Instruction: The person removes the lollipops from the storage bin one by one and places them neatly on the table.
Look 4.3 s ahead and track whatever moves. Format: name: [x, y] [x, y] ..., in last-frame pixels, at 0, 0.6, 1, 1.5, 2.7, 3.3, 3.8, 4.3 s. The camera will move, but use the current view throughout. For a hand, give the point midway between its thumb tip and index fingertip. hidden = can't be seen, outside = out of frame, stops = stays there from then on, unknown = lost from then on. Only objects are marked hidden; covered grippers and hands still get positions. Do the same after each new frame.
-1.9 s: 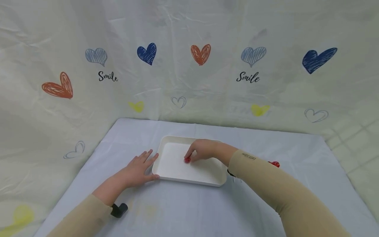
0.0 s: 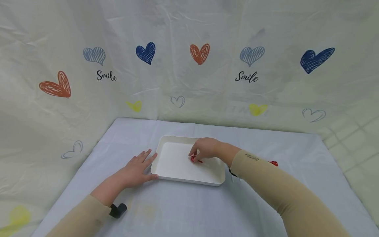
red lollipop: [194, 159] [194, 159] [195, 160] [196, 161] [218, 151] [251, 157] [273, 161] [283, 164]
right hand: [196, 160] [197, 160] [199, 161] [200, 161] [223, 151] [256, 156] [277, 161] [287, 165]

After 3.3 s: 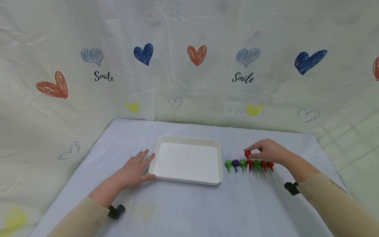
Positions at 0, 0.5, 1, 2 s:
red lollipop: [248, 156] [269, 160] [279, 163] [277, 164]
right hand: [253, 156] [273, 160] [283, 164] [281, 161]

